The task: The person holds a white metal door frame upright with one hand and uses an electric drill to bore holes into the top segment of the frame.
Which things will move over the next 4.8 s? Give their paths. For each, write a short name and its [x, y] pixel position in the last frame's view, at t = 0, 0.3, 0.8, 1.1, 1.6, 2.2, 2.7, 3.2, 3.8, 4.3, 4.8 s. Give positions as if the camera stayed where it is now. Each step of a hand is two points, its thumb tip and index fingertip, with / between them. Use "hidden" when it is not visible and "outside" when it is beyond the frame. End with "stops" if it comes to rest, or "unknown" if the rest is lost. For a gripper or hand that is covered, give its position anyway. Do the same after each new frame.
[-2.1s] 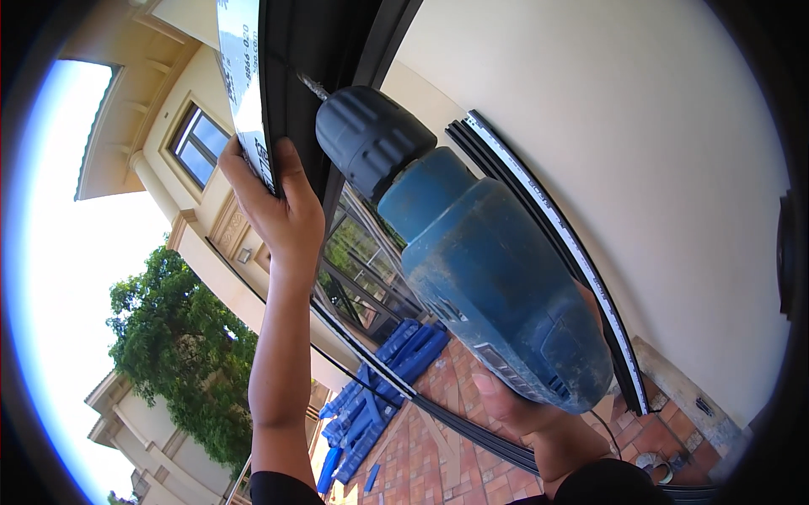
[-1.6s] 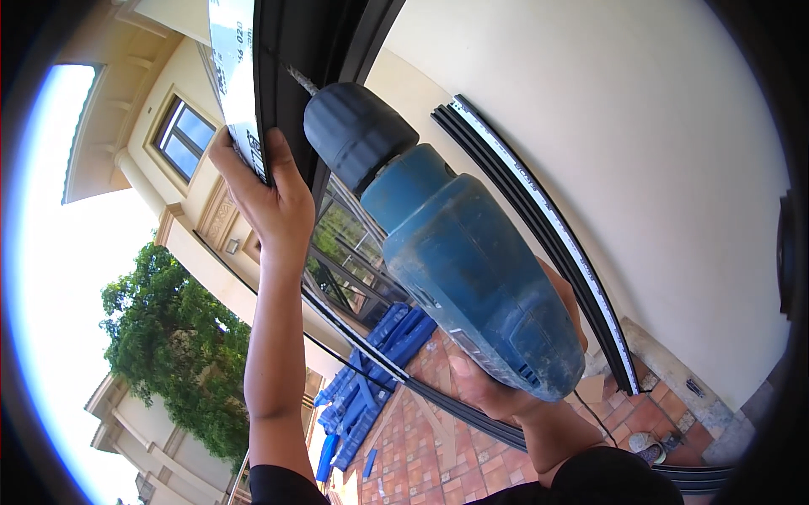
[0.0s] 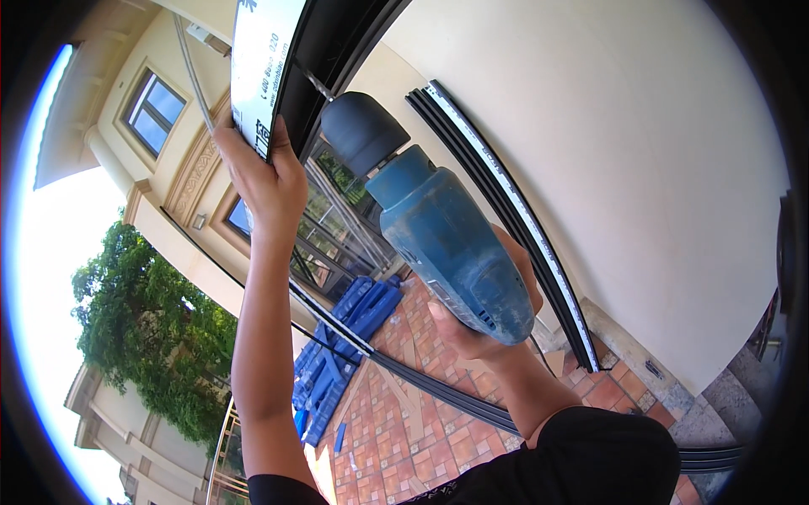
blue electric drill: [432, 225] [415, 203] [417, 221] [420, 208] [416, 206] [420, 198] [418, 197] [422, 197] [420, 194] [417, 193] [413, 192]
right hand: [435, 302]/[487, 222] [422, 277]/[479, 191] [430, 315]/[492, 214] [431, 298]/[486, 205] [427, 287]/[485, 198] [431, 279]/[489, 186] [429, 280]/[487, 186] [432, 269]/[490, 182] [431, 270]/[491, 178] [426, 274]/[486, 183] [425, 280]/[484, 181]

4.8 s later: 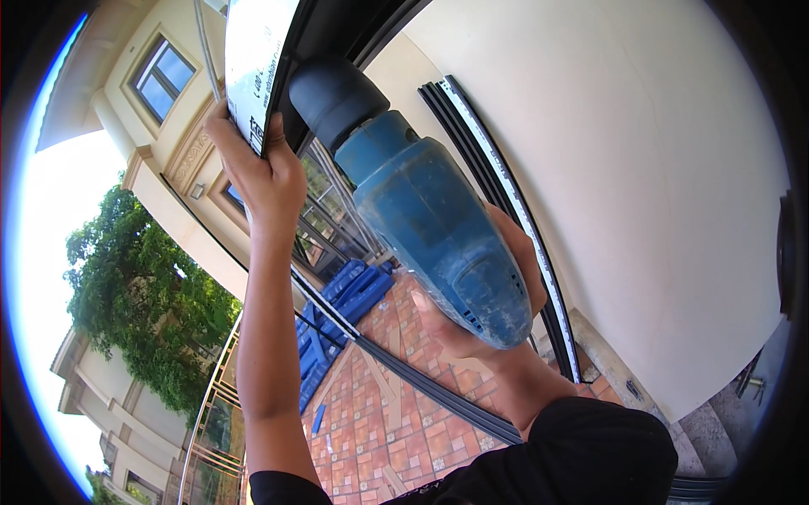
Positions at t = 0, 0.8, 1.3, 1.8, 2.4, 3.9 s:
blue electric drill: [417, 205] [419, 201] [430, 235] [495, 251] [480, 211] [514, 225]
left hand: [268, 116]/[241, 95] [269, 114]/[241, 94] [269, 127]/[241, 100] [263, 119]/[218, 94] [248, 129]/[214, 108] [256, 131]/[232, 121]
right hand: [419, 295]/[495, 205] [419, 283]/[494, 194] [426, 330]/[482, 241] [478, 332]/[505, 277] [474, 297]/[496, 239] [510, 306]/[506, 268]

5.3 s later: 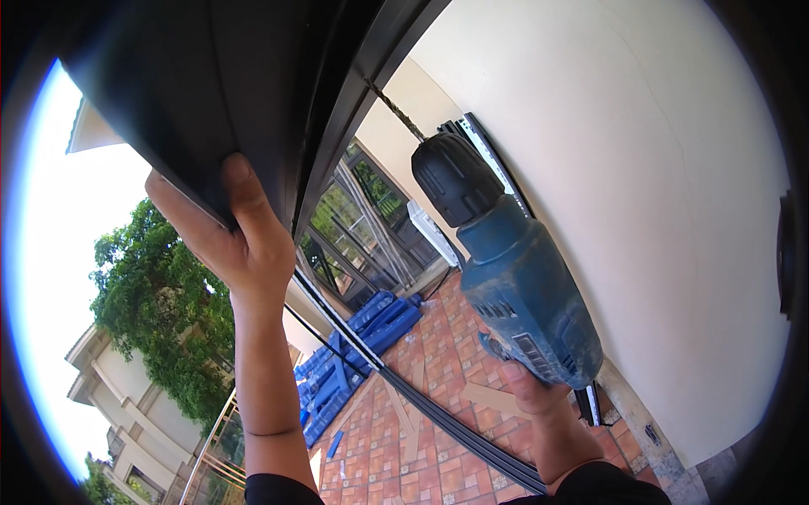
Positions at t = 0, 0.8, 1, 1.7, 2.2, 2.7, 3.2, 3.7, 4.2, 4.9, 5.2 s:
blue electric drill: [513, 268] [515, 266] [521, 261] [526, 264] [522, 260] [519, 262] [519, 255] [521, 249] [528, 235] [520, 220] [517, 221]
left hand: [236, 156]/[206, 147] [241, 156]/[208, 141] [246, 152]/[215, 136] [269, 147]/[183, 132] [307, 148]/[187, 120] [301, 176]/[235, 154] [285, 159]/[242, 148] [278, 154]/[240, 145] [289, 156]/[243, 152] [287, 156]/[243, 156] [281, 159]/[244, 152]
right hand: [498, 359]/[527, 302] [495, 358]/[523, 303] [502, 345]/[514, 308] [507, 344]/[512, 312] [489, 349]/[512, 307] [493, 342]/[499, 315] [491, 331]/[496, 308] [500, 321]/[506, 297] [499, 315]/[547, 251] [493, 302]/[550, 237] [493, 303]/[555, 236]

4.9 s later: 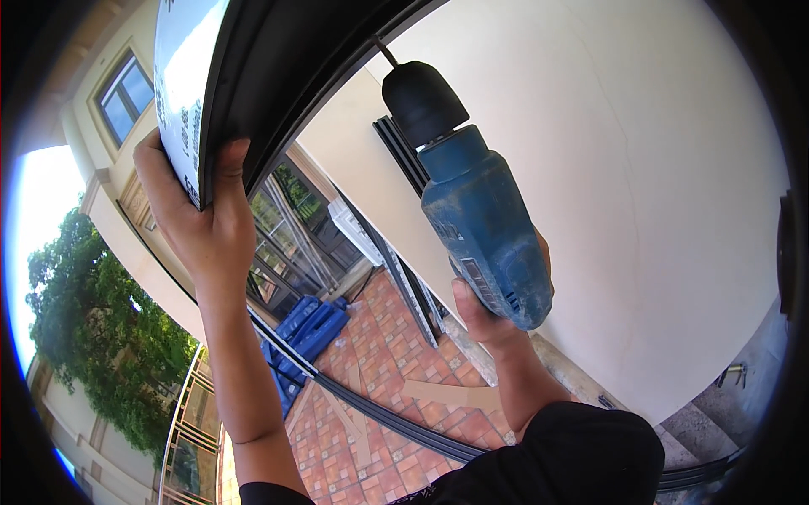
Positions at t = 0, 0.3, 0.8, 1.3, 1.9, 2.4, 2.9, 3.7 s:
blue electric drill: [474, 202] [474, 202] [474, 200] [476, 198] [471, 198] [467, 197] [467, 197] [468, 177]
left hand: [238, 131]/[189, 131] [234, 132]/[191, 125] [232, 132]/[193, 125] [239, 131]/[191, 134] [236, 134]/[190, 123] [233, 136]/[167, 110] [237, 130]/[184, 132] [248, 132]/[192, 128]
right hand: [452, 285]/[504, 218] [454, 285]/[512, 214] [457, 281]/[515, 211] [453, 281]/[514, 212] [459, 273]/[484, 233] [448, 281]/[514, 208] [447, 282]/[514, 207] [454, 272]/[510, 197]

